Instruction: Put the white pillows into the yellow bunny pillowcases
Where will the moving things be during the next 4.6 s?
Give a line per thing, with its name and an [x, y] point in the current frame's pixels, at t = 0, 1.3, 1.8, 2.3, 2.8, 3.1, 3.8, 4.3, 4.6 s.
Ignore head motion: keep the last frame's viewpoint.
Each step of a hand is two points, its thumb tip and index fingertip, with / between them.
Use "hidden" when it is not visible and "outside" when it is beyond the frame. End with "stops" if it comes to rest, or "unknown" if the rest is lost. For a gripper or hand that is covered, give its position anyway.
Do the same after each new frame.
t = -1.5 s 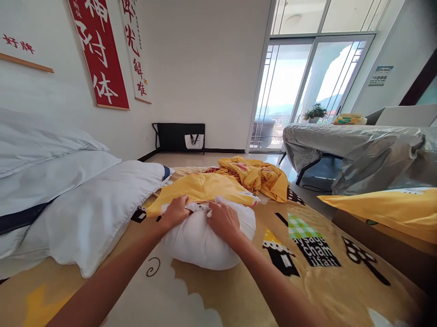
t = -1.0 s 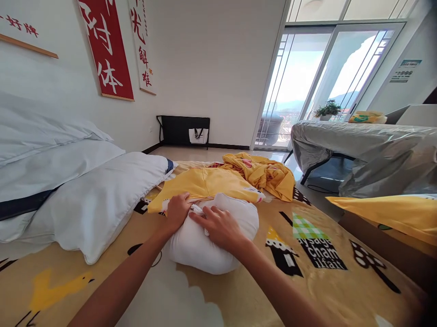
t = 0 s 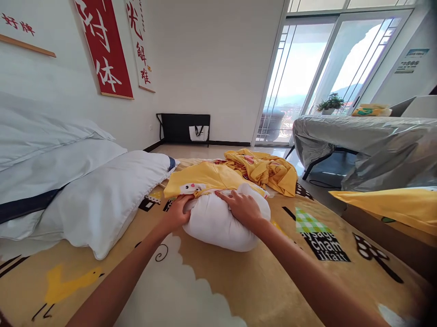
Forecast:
white pillow: [224, 221] [226, 247] [244, 238] [254, 232] [247, 224] [244, 236] [252, 235] [263, 236] [259, 238]
yellow bunny pillowcase: [208, 178] [213, 192] [213, 192] [216, 184] [216, 173] [216, 189] [222, 181] [236, 179] [231, 177]
left hand: [195, 210]/[197, 196] [193, 218]/[188, 223] [203, 245]/[205, 227] [208, 212]/[213, 213] [206, 194]/[203, 199] [214, 230]/[221, 227] [208, 205]/[214, 210] [255, 214]/[258, 211] [273, 212]/[271, 217]
right hand: [229, 200]/[216, 191] [205, 225]/[200, 225] [248, 208]/[244, 208] [255, 202]/[248, 199] [225, 219]/[220, 195] [234, 223]/[235, 221] [254, 219]/[253, 211] [279, 220]/[276, 214] [272, 228]/[271, 226]

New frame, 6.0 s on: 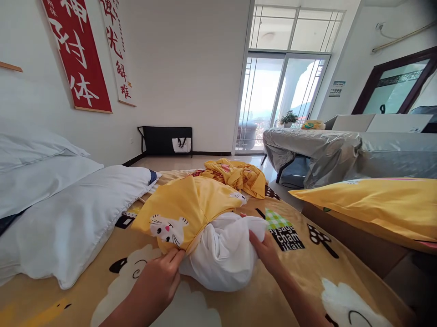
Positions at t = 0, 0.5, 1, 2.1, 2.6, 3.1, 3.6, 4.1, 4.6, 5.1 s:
white pillow: [224, 249] [193, 254] [185, 256] [175, 268] [190, 272] [203, 252] [208, 194] [192, 210] [189, 216] [179, 212]
yellow bunny pillowcase: [188, 207] [173, 200] [170, 203] [172, 199] [182, 208] [180, 206] [185, 155] [187, 182] [174, 186] [175, 189]
left hand: [171, 265]/[182, 262] [199, 215]/[204, 212] [186, 189]/[177, 203] [161, 233]/[158, 237] [182, 248]/[186, 243] [194, 238]/[195, 242] [172, 182]/[162, 196] [166, 210]/[165, 221] [164, 219]/[163, 231] [153, 198]/[151, 203]
right hand: [247, 228]/[244, 224] [164, 272]/[178, 265] [139, 313]/[155, 288] [165, 255]/[168, 256] [198, 244]/[197, 240] [181, 281]/[199, 249] [189, 229]/[185, 192] [169, 215]/[167, 205] [176, 236]/[173, 200] [162, 239]/[165, 201]

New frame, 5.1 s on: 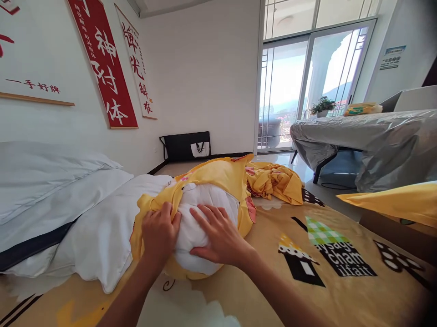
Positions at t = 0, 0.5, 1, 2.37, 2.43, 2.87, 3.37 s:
white pillow: [205, 225] [221, 220] [239, 234] [214, 235] [217, 249] [227, 287] hidden
yellow bunny pillowcase: [198, 200] [191, 208] [196, 215] [228, 208] [230, 217] [238, 234] [242, 249]
left hand: [177, 209]/[175, 216] [192, 236]/[191, 253] [199, 260]/[202, 277] [141, 222]/[139, 235] [151, 230]/[151, 241] [143, 273]/[148, 281] unknown
right hand: [189, 254]/[189, 213] [174, 215]/[172, 203] [214, 254]/[213, 250] [314, 220]/[309, 217] [308, 234]/[303, 230] [344, 262]/[344, 264] [366, 181]/[360, 189]

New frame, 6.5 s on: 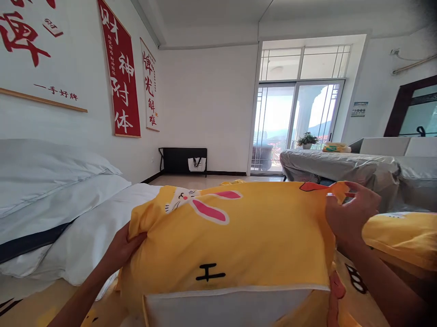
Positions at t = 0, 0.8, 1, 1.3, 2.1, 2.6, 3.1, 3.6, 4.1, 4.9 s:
white pillow: [232, 307] [204, 322] [201, 323] outside outside outside outside [221, 320] outside [228, 319]
yellow bunny pillowcase: [236, 250] [235, 256] [233, 256] [235, 263] [250, 266] [245, 259] [245, 259] [242, 253] [238, 259] [241, 253]
left hand: [150, 235]/[147, 227] [144, 244]/[152, 212] [151, 234]/[153, 223] [161, 237]/[155, 229] [138, 218]/[142, 222] [154, 208]/[151, 212] [130, 199]/[129, 218] [152, 233]/[158, 218] [149, 220]/[154, 216] [155, 211]/[156, 215]
right hand: [328, 192]/[337, 182] [180, 192]/[187, 198] [179, 192]/[181, 193] [181, 216]/[181, 217] [182, 205]/[187, 208] [166, 209]/[169, 212] [172, 206]/[178, 209] [183, 188]/[182, 187] [192, 194]/[201, 204] [185, 198]/[182, 201]

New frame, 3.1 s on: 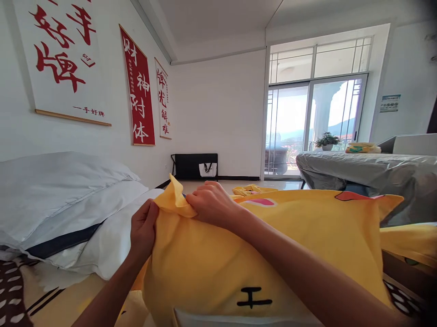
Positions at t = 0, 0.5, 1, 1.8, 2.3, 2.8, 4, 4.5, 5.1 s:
white pillow: [236, 320] [243, 314] [243, 319] [250, 311] [252, 310] [265, 294] [217, 254] [229, 243] [234, 231]
yellow bunny pillowcase: [263, 259] [260, 254] [256, 258] [259, 253] [254, 257] [236, 256] [238, 279] [233, 271] [239, 257]
left hand: [157, 201]/[156, 218] [175, 232]/[179, 220] [173, 220]/[176, 217] [178, 213]/[179, 216] [186, 210]/[182, 210] [177, 210]/[169, 224] [191, 222]/[187, 218] [180, 238]/[187, 234] [178, 209]/[182, 210]
right hand: [192, 208]/[197, 212] [201, 192]/[200, 191] [210, 197]/[219, 206] [205, 200]/[201, 203] [206, 200]/[206, 204] [218, 191]/[216, 193] [242, 247]/[234, 233] [292, 233]/[289, 232] [299, 209]/[289, 200]

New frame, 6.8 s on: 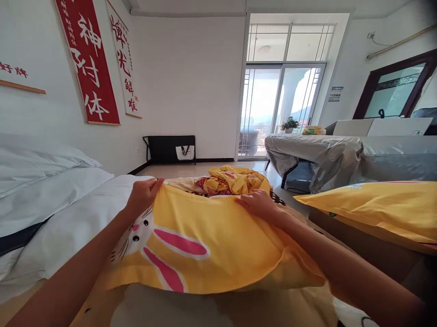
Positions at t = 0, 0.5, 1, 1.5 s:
left hand: [164, 181]/[152, 194] [181, 216]/[179, 226] [138, 250]/[134, 262] [151, 235]/[147, 234]
right hand: [238, 195]/[248, 202] [244, 214]/[243, 216] [296, 245]/[299, 255] [280, 240]/[274, 240]

